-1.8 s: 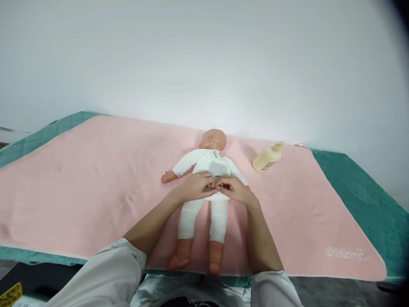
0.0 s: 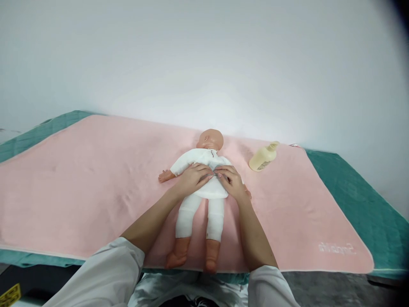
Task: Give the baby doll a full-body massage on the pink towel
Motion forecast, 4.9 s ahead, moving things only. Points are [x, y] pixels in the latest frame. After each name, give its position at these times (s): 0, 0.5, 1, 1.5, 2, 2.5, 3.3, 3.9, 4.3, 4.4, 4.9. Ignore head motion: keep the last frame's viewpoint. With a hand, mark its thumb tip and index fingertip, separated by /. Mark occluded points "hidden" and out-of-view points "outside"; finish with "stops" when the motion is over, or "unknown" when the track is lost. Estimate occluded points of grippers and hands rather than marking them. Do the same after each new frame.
left hand: [212, 176]/[214, 176] [212, 176]/[216, 168] [212, 177]/[214, 167] [211, 169]/[214, 161] [211, 171]/[214, 164] [210, 171]/[214, 164] [211, 170]/[214, 161] [208, 169]/[213, 165] [216, 189]/[207, 194] [216, 191]/[207, 196] [217, 197]/[212, 195]
right hand: [219, 174]/[214, 173] [220, 173]/[215, 172] [219, 173]/[214, 167] [220, 172]/[216, 164] [218, 171]/[213, 163] [219, 170]/[215, 163] [216, 168]/[213, 160] [226, 170]/[220, 167] [219, 183]/[218, 189] [219, 185]/[219, 191] [218, 186]/[221, 192]

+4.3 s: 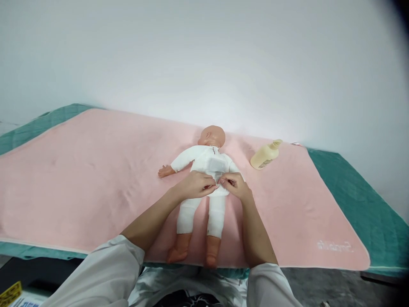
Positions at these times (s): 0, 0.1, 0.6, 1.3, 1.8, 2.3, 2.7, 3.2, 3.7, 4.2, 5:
left hand: [217, 187]/[208, 191] [218, 189]/[208, 193] [218, 194]/[214, 193] [214, 179]/[211, 183] [214, 178]/[212, 182] [213, 175]/[214, 174] [213, 175]/[214, 176] [212, 174]/[217, 168] [214, 175]/[216, 164] stops
right hand: [221, 180]/[219, 186] [220, 183]/[220, 189] [219, 184]/[222, 190] [222, 175]/[217, 179] [222, 174]/[217, 177] [223, 172]/[217, 170] [222, 171]/[216, 169] [221, 171]/[216, 166] [219, 173]/[215, 164] [221, 168]/[217, 159] [217, 167]/[212, 157]

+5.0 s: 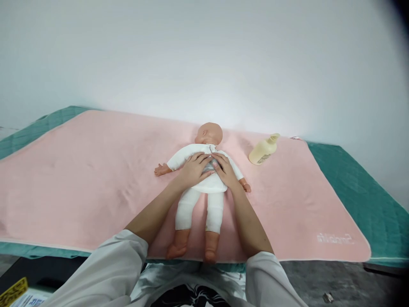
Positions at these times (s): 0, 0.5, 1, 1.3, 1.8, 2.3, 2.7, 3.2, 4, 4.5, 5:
left hand: [214, 171]/[213, 159] [214, 170]/[213, 158] [213, 169]/[213, 158] [211, 168]/[214, 160] [216, 185]/[207, 189] [216, 185]/[209, 189] [212, 178]/[212, 181] [211, 175]/[211, 179] [213, 177]/[214, 177] [210, 169]/[215, 163] [213, 169]/[213, 161]
right hand: [213, 163]/[209, 154] [213, 163]/[209, 152] [216, 163]/[211, 153] [223, 165]/[218, 159] [215, 177]/[213, 183] [213, 178]/[214, 183] [216, 172]/[213, 175] [216, 172]/[213, 175] [217, 168]/[213, 161] stops

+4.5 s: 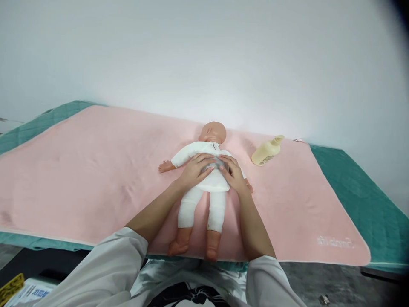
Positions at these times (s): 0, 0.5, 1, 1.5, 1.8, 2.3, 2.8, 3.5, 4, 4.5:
left hand: [214, 168]/[219, 163] [217, 169]/[217, 160] [218, 170]/[217, 156] [217, 168]/[215, 156] [219, 168]/[216, 155] [220, 163]/[217, 153] [220, 164]/[217, 155] [208, 156]/[210, 150] [200, 152]/[204, 154] [200, 153]/[203, 159]

